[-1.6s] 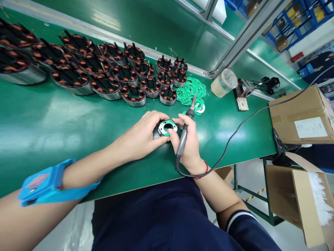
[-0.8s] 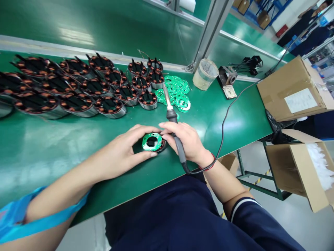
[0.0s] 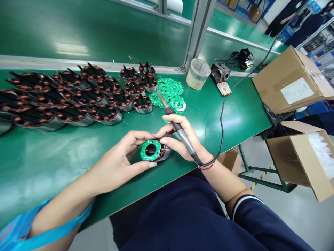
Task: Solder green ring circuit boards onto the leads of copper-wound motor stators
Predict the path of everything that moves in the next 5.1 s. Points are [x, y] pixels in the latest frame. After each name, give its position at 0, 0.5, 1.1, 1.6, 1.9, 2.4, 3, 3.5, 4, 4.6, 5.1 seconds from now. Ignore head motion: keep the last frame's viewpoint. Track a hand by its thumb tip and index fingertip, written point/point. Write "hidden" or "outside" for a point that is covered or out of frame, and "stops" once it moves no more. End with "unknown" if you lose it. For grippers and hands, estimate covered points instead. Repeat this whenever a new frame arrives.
grey soldering iron: [178, 129] [175, 130] [176, 136] [170, 135] [170, 136] [170, 136] [165, 138] [156, 138] [171, 141] [183, 140] [192, 132]
copper-wound stator: [159, 151] [154, 149] [153, 144] [155, 141] [155, 140] [156, 139] [149, 139] [138, 137] [140, 139] [34, 159] outside
green ring circuit board: [151, 150] [154, 148] [152, 142] [154, 139] [153, 138] [154, 137] [152, 139] [148, 138] [152, 138] [4, 161] outside
copper-wound stator: [4, 124] [4, 124] [4, 124] [4, 124] [4, 124] [4, 124] [4, 124] [4, 124] [4, 124] [4, 124] [21, 145]
left hand: [155, 160]/[154, 140] [156, 152]/[157, 138] [156, 147]/[156, 133] [158, 145]/[154, 131] [159, 144]/[154, 130] [142, 134]/[148, 136] [145, 134]/[141, 137] [145, 143]/[139, 133] [157, 143]/[147, 128] [39, 153]/[8, 147] [47, 143]/[46, 145]
right hand: [157, 140]/[159, 117] [159, 136]/[158, 121] [164, 136]/[159, 120] [157, 139]/[152, 121] [155, 142]/[152, 125] [153, 145]/[154, 126] [149, 146]/[147, 130] [147, 143]/[142, 126] [167, 143]/[156, 130] [175, 142]/[168, 134] [182, 129]/[176, 122]

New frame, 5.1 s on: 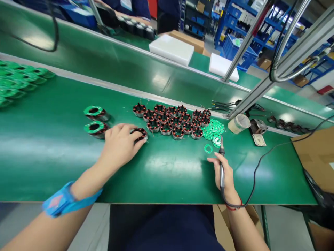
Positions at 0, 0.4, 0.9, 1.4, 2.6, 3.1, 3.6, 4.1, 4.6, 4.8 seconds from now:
grey soldering iron: [222, 167] [215, 150] [211, 159] [221, 163] [214, 162] [212, 155] [211, 163] [200, 148] [205, 160] [211, 158]
copper-wound stator: [139, 136] [158, 156] [183, 154] [188, 148] [188, 150] [195, 156] [197, 158] [194, 152] [196, 154] [197, 155]
green ring circuit board: [208, 149] [208, 149] [208, 149] [208, 149] [208, 149] [201, 161] [204, 162] [197, 150] [196, 153] [196, 153]
left hand: [146, 138]/[142, 139] [150, 167]/[147, 148] [186, 163]/[188, 150] [190, 154]/[191, 142] [192, 155]/[191, 144] [193, 161]/[192, 145] [193, 155]/[191, 152] [194, 156]/[198, 148] [198, 158]/[199, 149] [200, 156]/[202, 150]
right hand: [214, 161]/[212, 154] [208, 154]/[208, 143] [204, 156]/[201, 146] [212, 158]/[212, 156] [208, 157]/[205, 148] [200, 152]/[203, 142] [197, 167]/[205, 150] [199, 150]/[193, 138] [200, 160]/[198, 146] [204, 156]/[207, 144]

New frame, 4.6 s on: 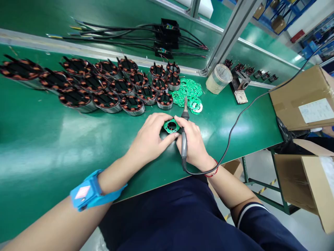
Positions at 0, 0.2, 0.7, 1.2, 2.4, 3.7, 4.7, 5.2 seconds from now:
grey soldering iron: [185, 132] [191, 128] [189, 128] [177, 124] [197, 140] [180, 134] [185, 131] [184, 126]
copper-wound stator: [171, 128] [172, 129] [170, 126] [167, 129] [166, 131] [163, 131] [164, 130] [170, 127]
green ring circuit board: [171, 126] [172, 127] [171, 124] [167, 127] [166, 128] [163, 129] [165, 128] [171, 124]
left hand: [175, 131]/[173, 121] [176, 129]/[178, 121] [177, 131]/[173, 108] [159, 124]/[159, 127] [153, 124]/[151, 130] [157, 124]/[156, 128] [154, 127]/[148, 130] [159, 131]/[158, 131]
right hand: [178, 133]/[171, 117] [182, 128]/[182, 112] [179, 130]/[179, 114] [160, 132]/[162, 113] [182, 138]/[174, 132] [170, 131]/[160, 118] [171, 127]/[166, 109] [167, 132]/[170, 109]

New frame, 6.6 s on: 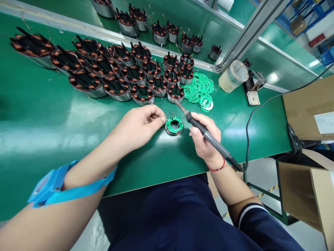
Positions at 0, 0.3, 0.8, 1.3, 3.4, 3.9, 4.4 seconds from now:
grey soldering iron: [208, 135] [212, 142] [205, 127] [228, 104] [221, 104] [222, 106] [223, 106]
copper-wound stator: [103, 7] [103, 7] [103, 7] [103, 7] [64, 8] outside outside
left hand: [167, 119]/[163, 123] [167, 119]/[164, 123] [166, 121]/[164, 124] [168, 119]/[166, 121] [60, 6]/[87, 1] unknown
right hand: [191, 129]/[187, 115] [194, 135]/[186, 133] [191, 123]/[193, 101] [223, 96]/[226, 86] [215, 100]/[216, 91] [216, 99]/[218, 91] [219, 98]/[221, 90]

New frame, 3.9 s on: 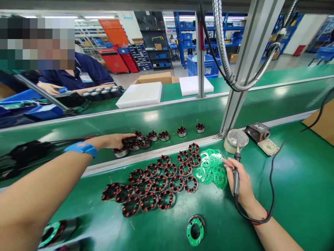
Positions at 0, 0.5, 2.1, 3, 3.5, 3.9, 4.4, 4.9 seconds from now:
grey soldering iron: [236, 174] [238, 174] [244, 174] [236, 172] [236, 174] [234, 173] [226, 187] [207, 216]
copper-wound stator: [118, 151] [108, 154] hidden hidden hidden hidden hidden hidden
copper-wound stator: [182, 132] [182, 132] [182, 132] [182, 132] [141, 143] [151, 152] hidden hidden
copper-wound stator: [200, 128] [200, 128] [200, 128] [200, 128] [200, 128] [155, 146] hidden hidden
right hand: [228, 168]/[226, 160] [230, 166]/[229, 159] [229, 167]/[233, 156] [227, 168]/[228, 158] [228, 168]/[226, 161] [226, 169]/[223, 161] [215, 184]/[209, 176] [192, 237]/[189, 209]

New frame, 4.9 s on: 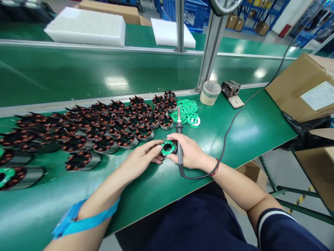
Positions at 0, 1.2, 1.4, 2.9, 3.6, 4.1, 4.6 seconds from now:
grey soldering iron: [180, 143] [184, 140] [180, 141] [191, 141] [187, 141] [192, 140] [194, 138]
copper-wound stator: [169, 148] [170, 147] [165, 147] [156, 143] [167, 156] [165, 155] [164, 150]
green ring circuit board: [168, 148] [169, 146] [164, 146] [156, 147] [166, 156] [165, 157] [164, 152]
left hand: [166, 146]/[166, 143] [163, 147]/[171, 137] [164, 147]/[168, 137] [159, 149]/[155, 133] [161, 155]/[171, 142] [168, 155]/[175, 144] [163, 148]/[169, 138]
right hand: [166, 156]/[164, 137] [163, 155]/[167, 134] [162, 156]/[164, 134] [170, 145]/[179, 125] [169, 147]/[171, 130] [174, 146]/[179, 133] [172, 144]/[177, 128]

